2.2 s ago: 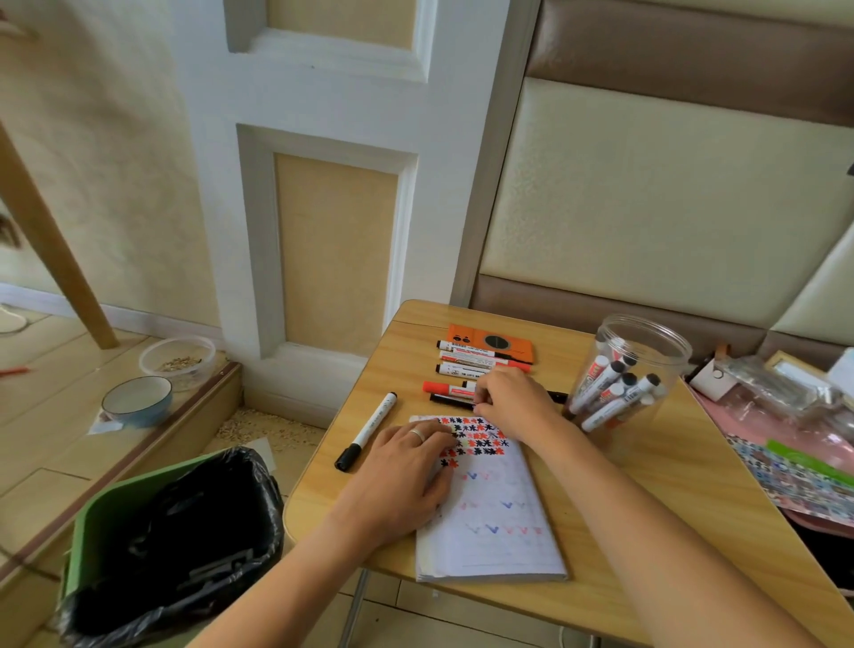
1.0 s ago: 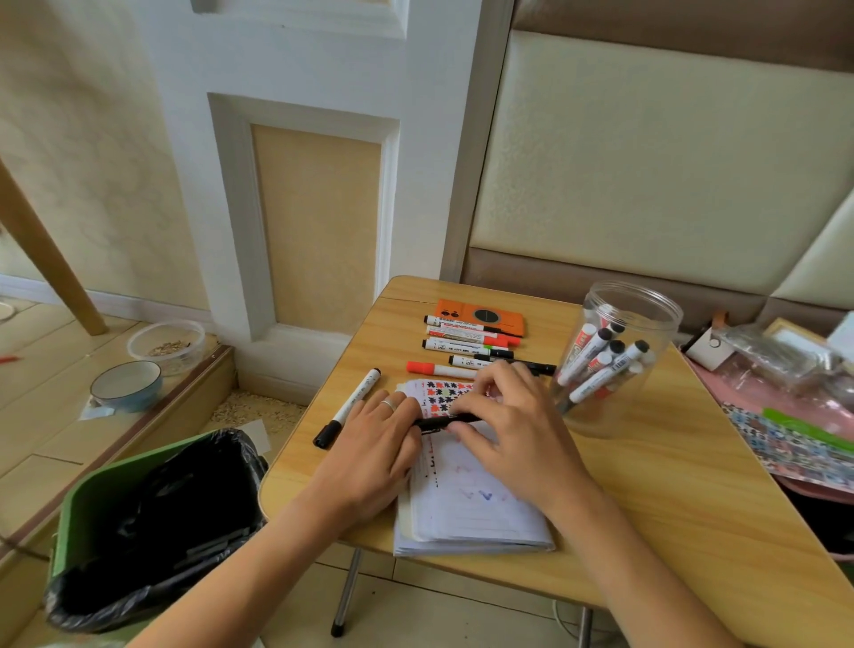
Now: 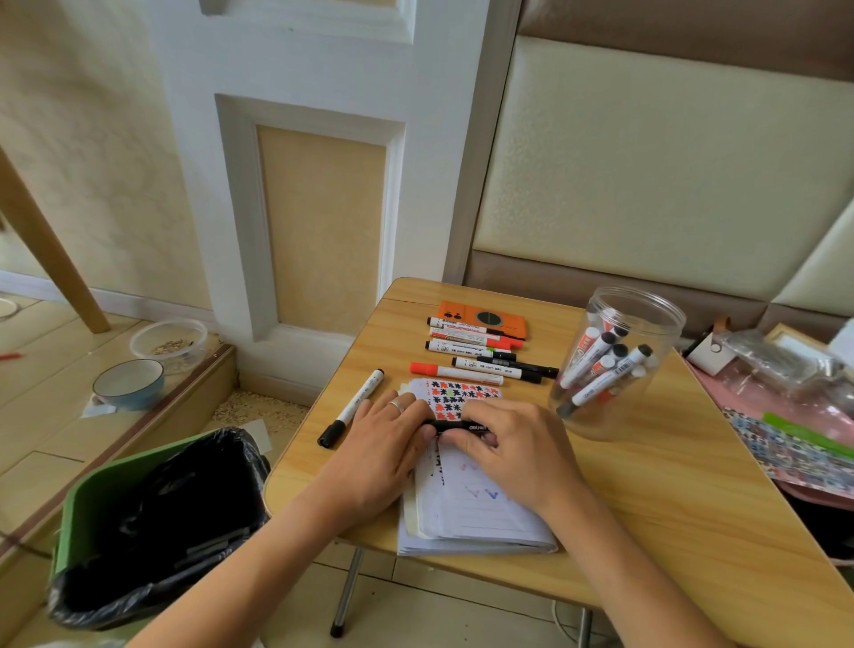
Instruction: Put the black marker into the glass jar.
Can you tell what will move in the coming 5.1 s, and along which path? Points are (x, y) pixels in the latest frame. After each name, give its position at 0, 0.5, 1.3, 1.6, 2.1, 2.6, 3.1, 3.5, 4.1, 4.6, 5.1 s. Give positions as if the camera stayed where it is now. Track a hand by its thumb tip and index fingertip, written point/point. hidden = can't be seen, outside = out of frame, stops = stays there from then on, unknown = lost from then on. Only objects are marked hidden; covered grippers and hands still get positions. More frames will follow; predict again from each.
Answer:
all-black marker: (456, 426) (501, 412) (516, 403) (505, 413) (501, 414) (498, 416) (498, 412) (502, 415) (499, 415) (503, 411) (473, 416)
left hand: (435, 421)/(430, 434) (421, 439)/(419, 426) (436, 454)/(440, 395) (436, 456)/(443, 397) (436, 456)/(443, 399) (437, 455)/(441, 398) (435, 456)/(441, 397) (436, 455)/(441, 397) (432, 441)/(424, 420) (431, 425)/(430, 421) (434, 425)/(433, 423)
right hand: (442, 431)/(468, 435) (491, 396)/(484, 371) (467, 409)/(472, 414) (461, 421)/(472, 427) (459, 419)/(470, 427) (458, 418)/(468, 425) (457, 415)/(466, 423) (462, 422)/(473, 430) (458, 422)/(469, 430) (453, 411)/(464, 421) (483, 405)/(464, 407)

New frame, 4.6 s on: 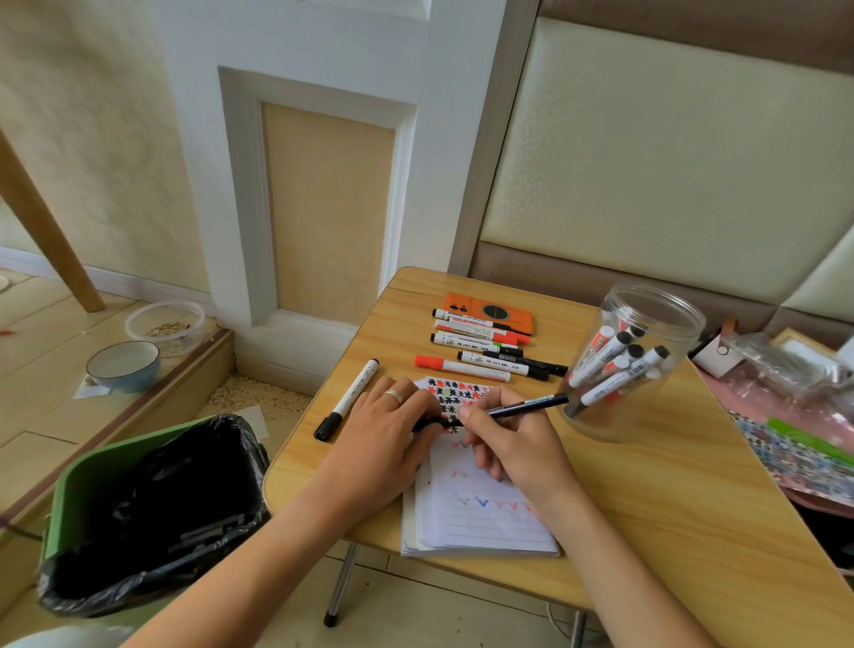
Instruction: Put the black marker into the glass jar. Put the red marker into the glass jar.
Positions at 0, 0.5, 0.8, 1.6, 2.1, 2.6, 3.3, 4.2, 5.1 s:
all-black marker: (512, 409) (481, 413) (468, 414) (456, 422) (529, 346) (701, 281) hidden (646, 340) (646, 340)
white marker with red cap: (463, 367) (463, 367) (463, 367) (463, 367) (463, 367) (463, 367) (463, 367) (447, 359) (462, 408)
left hand: (438, 421)/(436, 416) (442, 421)/(439, 419) (435, 411)/(433, 411) (434, 423)/(440, 423) (440, 434)/(440, 377) (438, 438)/(441, 399) (439, 436)/(445, 394) (452, 437)/(429, 361) (445, 416)/(431, 441)
right hand: (461, 407)/(472, 418) (493, 403)/(473, 404) (472, 411)/(482, 406) (457, 425)/(471, 423) (552, 335)/(564, 330) (718, 248)/(731, 234) (628, 275)/(616, 271) (448, 357)/(448, 353) (441, 443)/(450, 436)

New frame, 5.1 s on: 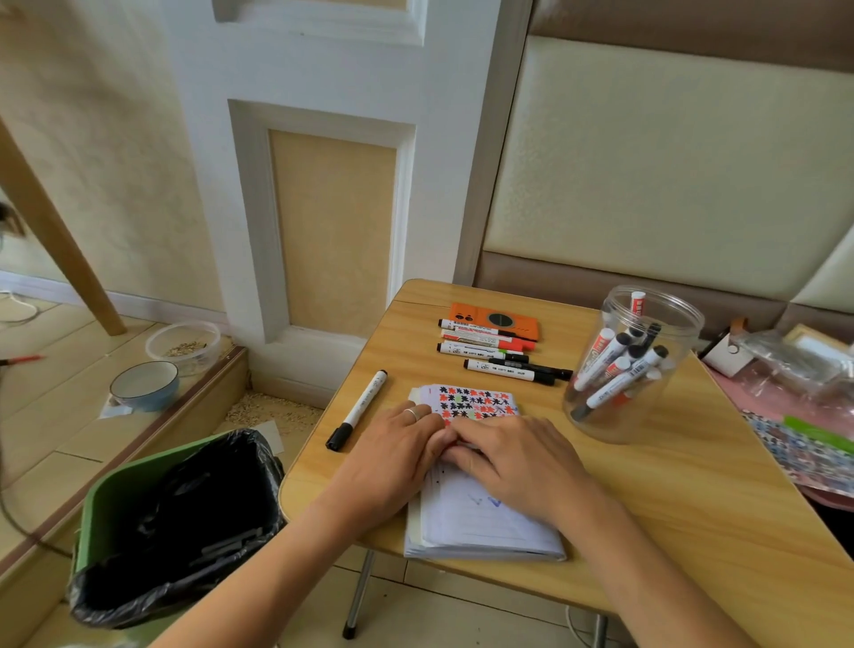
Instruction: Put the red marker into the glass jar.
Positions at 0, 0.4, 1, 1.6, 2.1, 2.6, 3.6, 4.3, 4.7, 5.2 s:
white marker with red cap: (468, 414) (477, 440) (520, 412) (528, 411) (519, 415) (524, 414) (522, 415) (517, 417) (513, 410) (487, 419)
left hand: (451, 422)/(439, 447) (453, 426)/(439, 442) (444, 449)/(461, 400) (456, 457)/(468, 409) (455, 459)/(468, 414) (454, 459)/(466, 414) (454, 461)/(467, 416) (440, 445)/(429, 429) (445, 432)/(441, 421) (452, 440)/(449, 427)
right hand: (447, 448)/(457, 442) (451, 447)/(470, 441) (502, 417)/(488, 384) (479, 411)/(488, 420) (473, 418)/(481, 426) (478, 414)/(486, 425) (480, 422)/(486, 432) (473, 422)/(483, 433) (460, 407)/(466, 424) (481, 396)/(460, 416)

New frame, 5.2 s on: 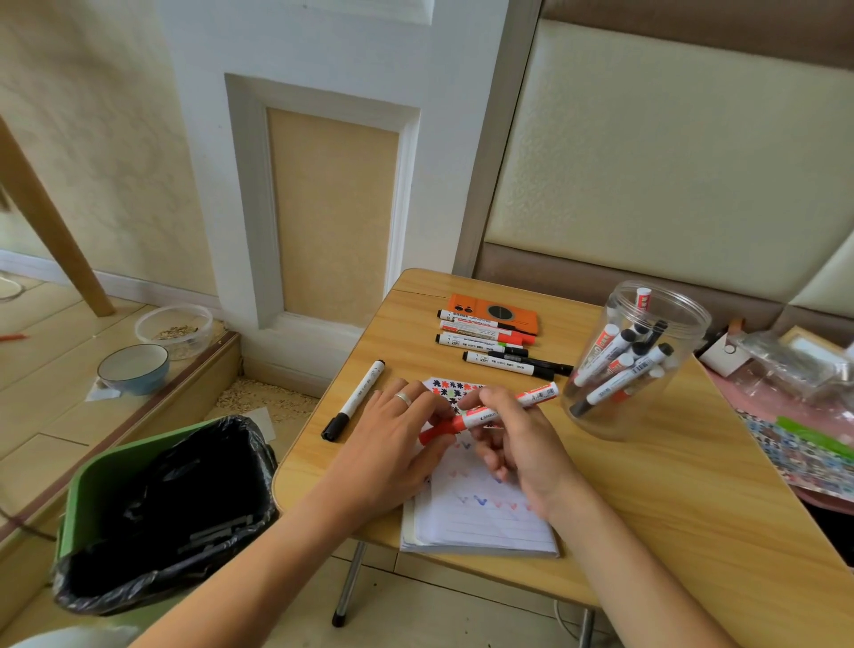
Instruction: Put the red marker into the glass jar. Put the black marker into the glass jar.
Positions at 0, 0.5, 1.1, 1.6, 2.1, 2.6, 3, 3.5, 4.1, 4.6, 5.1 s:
white marker with red cap: (488, 413) (483, 415) (460, 420) (454, 420) (455, 416) (390, 393) (388, 386) (371, 406) stops
white marker with black cap: (508, 365) (508, 365) (508, 365) (508, 365) (508, 365) (508, 365) (508, 365) (508, 365) (499, 362) (501, 368) (488, 392)
left hand: (451, 433)/(449, 420) (450, 428)/(444, 415) (459, 434)/(458, 399) (446, 423)/(442, 412) (447, 420)/(438, 411) (380, 407)/(369, 396) (373, 418)/(374, 390) (441, 416)/(450, 405) (451, 433)/(459, 411) (458, 433)/(450, 411) (451, 421)/(450, 428)
right hand: (482, 389)/(460, 409) (469, 390)/(468, 418) (472, 399)/(469, 420) (464, 394)/(477, 432) (472, 390)/(473, 404) (471, 412)/(461, 415) (463, 418)/(455, 427) (487, 430)/(478, 420) (522, 365)/(516, 345) (489, 378)/(495, 371) (489, 396)/(517, 374)

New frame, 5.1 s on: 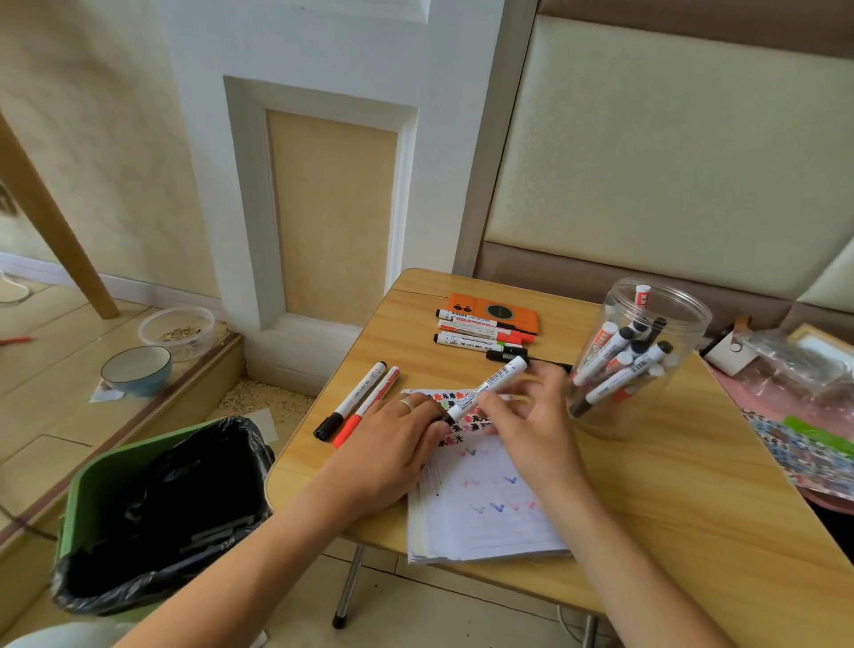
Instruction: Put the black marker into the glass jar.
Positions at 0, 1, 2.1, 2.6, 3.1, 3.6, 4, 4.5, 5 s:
white marker with black cap: (483, 391) (445, 420) (518, 389) (520, 404) stops
left hand: (446, 422)/(446, 428) (436, 411)/(428, 432) (456, 432)/(451, 406) (458, 455)/(466, 408) stops
right hand: (485, 395)/(514, 373) (440, 427)/(455, 427) (505, 406)/(491, 376) (474, 407)/(482, 415) (474, 412)/(478, 420) (476, 407)/(480, 416) (477, 419)/(483, 426) (473, 411)/(480, 418) (478, 407)/(483, 416)

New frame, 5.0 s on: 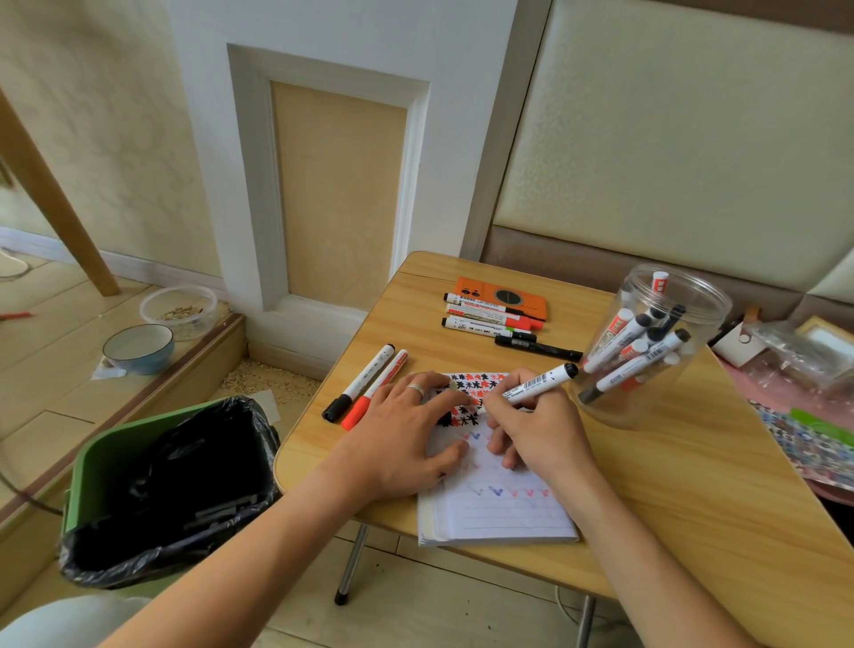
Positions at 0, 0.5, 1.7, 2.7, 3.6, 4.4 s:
white marker with black cap: (531, 389) (530, 390) (467, 412) (469, 411) (730, 241) (632, 348)
left hand: (468, 441)/(474, 395) (444, 422)/(445, 411) (463, 416)/(471, 392) (455, 410)/(447, 409) (458, 430)/(469, 401) (456, 429)/(471, 401)
right hand: (488, 392)/(493, 400) (483, 394)/(488, 404) (482, 387)/(478, 408) (478, 380)/(482, 417) (763, 211)/(782, 198) (649, 270)/(650, 305)

